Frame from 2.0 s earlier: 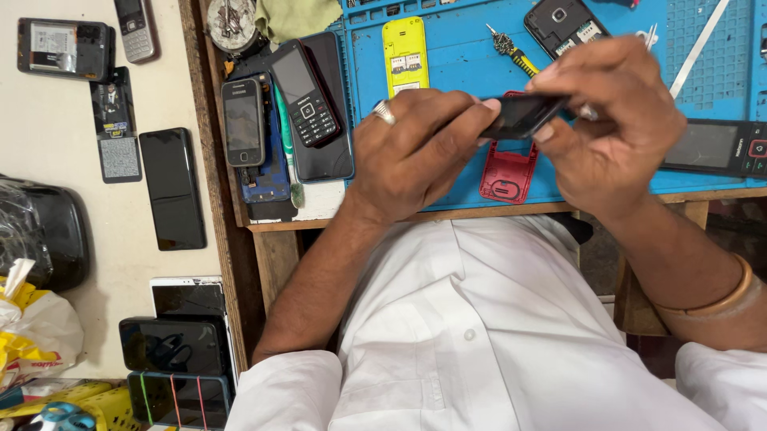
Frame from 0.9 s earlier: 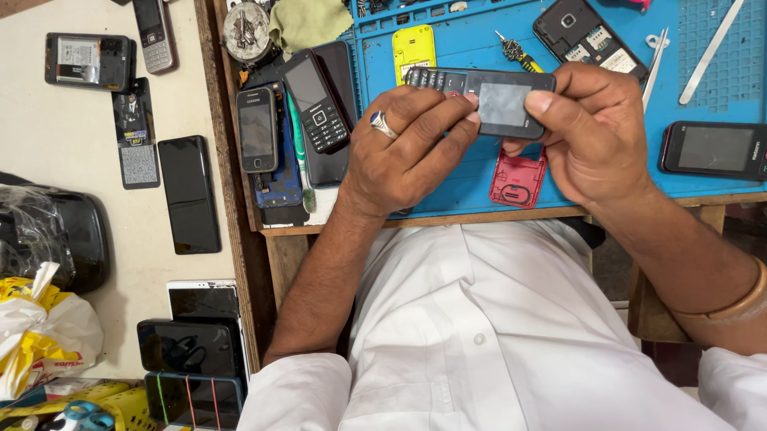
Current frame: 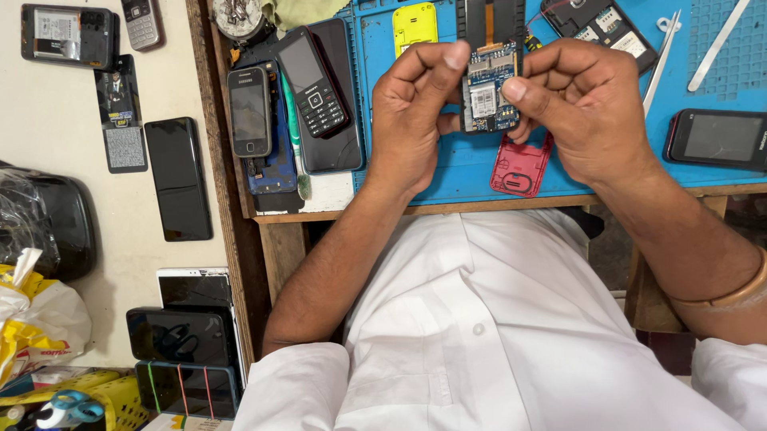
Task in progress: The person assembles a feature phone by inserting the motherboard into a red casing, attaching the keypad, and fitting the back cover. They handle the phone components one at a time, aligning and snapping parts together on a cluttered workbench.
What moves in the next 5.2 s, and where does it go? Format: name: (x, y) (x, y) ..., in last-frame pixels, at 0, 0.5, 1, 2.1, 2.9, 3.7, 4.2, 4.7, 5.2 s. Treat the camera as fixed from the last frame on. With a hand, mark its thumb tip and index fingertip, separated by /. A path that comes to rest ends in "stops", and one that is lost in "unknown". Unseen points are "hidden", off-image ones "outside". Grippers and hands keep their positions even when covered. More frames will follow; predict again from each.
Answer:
black feature phone body with motherboard: (490, 62) (489, 62) (488, 62) (421, 58) (465, 74) (474, 73) (484, 65) stops
red phone casing: (524, 153) (524, 153) (524, 153) (524, 153) (525, 78) (492, 75) (509, 73) stops
left hand: (456, 59)/(463, 67) (469, 68)/(471, 52) (468, 69)/(472, 47) (392, 41)/(397, 35) (437, 60)/(439, 51) (475, 79)/(473, 68) (483, 84)/(488, 67) (477, 81)/(489, 60) (480, 81)/(493, 57)
right hand: (509, 87)/(509, 78) (509, 94)/(516, 82) (507, 93)/(515, 85) (490, 168)/(519, 99) (531, 83)/(520, 33) (485, 121)/(524, 23) (490, 116)/(529, 43) stops

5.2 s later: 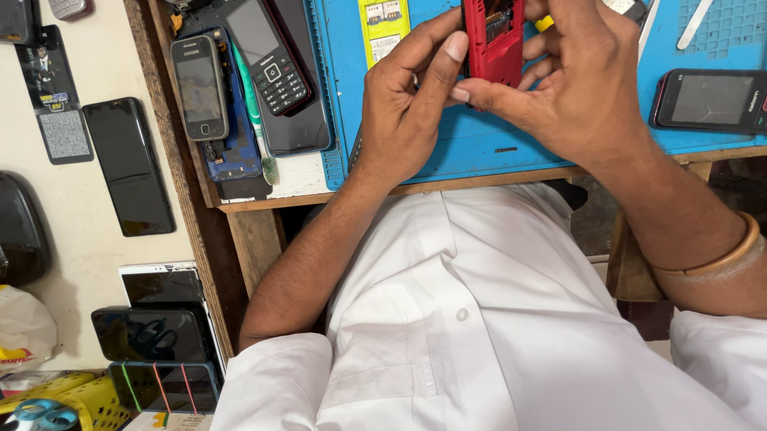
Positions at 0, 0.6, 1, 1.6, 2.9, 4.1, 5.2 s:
black feature phone body with motherboard: (465, 26) (475, 41) (457, 41) (451, 89) (478, 19) (450, 23) (465, 44)
red phone casing: (495, 34) (508, 40) (511, 39) (488, 87) (515, 58) (539, 14) (492, 24)
left hand: (458, 47)/(471, 18) (453, 46)/(463, 10) (443, 42)/(452, 9) (452, 90)/(474, 52) (451, 67)/(445, 16) (425, 31)/(444, 13) (442, 36)/(455, 5)
right hand: (466, 89)/outside (490, 79)/(504, 4) (495, 77)/(508, 6) (491, 86)/(464, 92) (467, 93)/outside (566, 34)/outside (557, 6)/(517, 33)

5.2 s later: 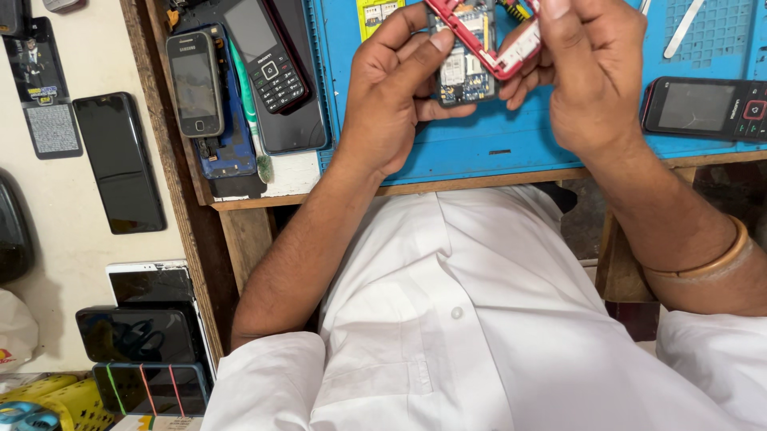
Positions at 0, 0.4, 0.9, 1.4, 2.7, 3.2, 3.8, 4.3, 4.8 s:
black feature phone body with motherboard: (465, 46) (453, 36) (459, 27) (463, 28) (450, 60) (445, 66) (450, 70) (495, 50) (445, 69)
red phone casing: (491, 26) (482, 22) (474, 22) (463, 26) (468, 40) (473, 42) (477, 44) (468, 37) (472, 49)
left hand: (442, 36)/(456, 7) (425, 30)/(443, 1) (420, 22)/outside (415, 24)/outside (434, 33)/outside (490, 110)/outside (490, 118)/(472, 2) (481, 106)/outside (474, 104)/outside
right hand: (555, 10)/(516, 35) (547, 9)/(531, 22) (519, 30)/(524, 6) (497, 52)/outside (500, 62)/outside (506, 70)/(541, 26) (536, 48)/(546, 16) (554, 18)/outside (540, 42)/(546, 3)

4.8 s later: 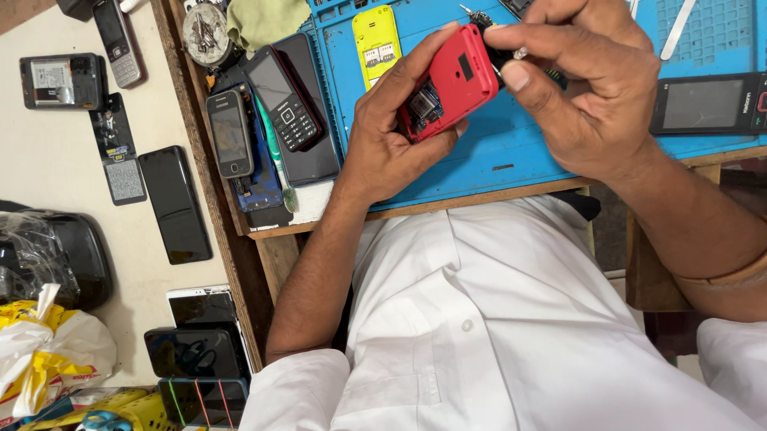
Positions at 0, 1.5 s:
black feature phone body with motherboard: (427, 103) (455, 133)
red phone casing: (448, 84) (480, 121)
left hand: (460, 129)/(443, 39) (480, 149)/(477, 66)
right hand: (507, 71)/(506, 38) (503, 110)/(511, 80)

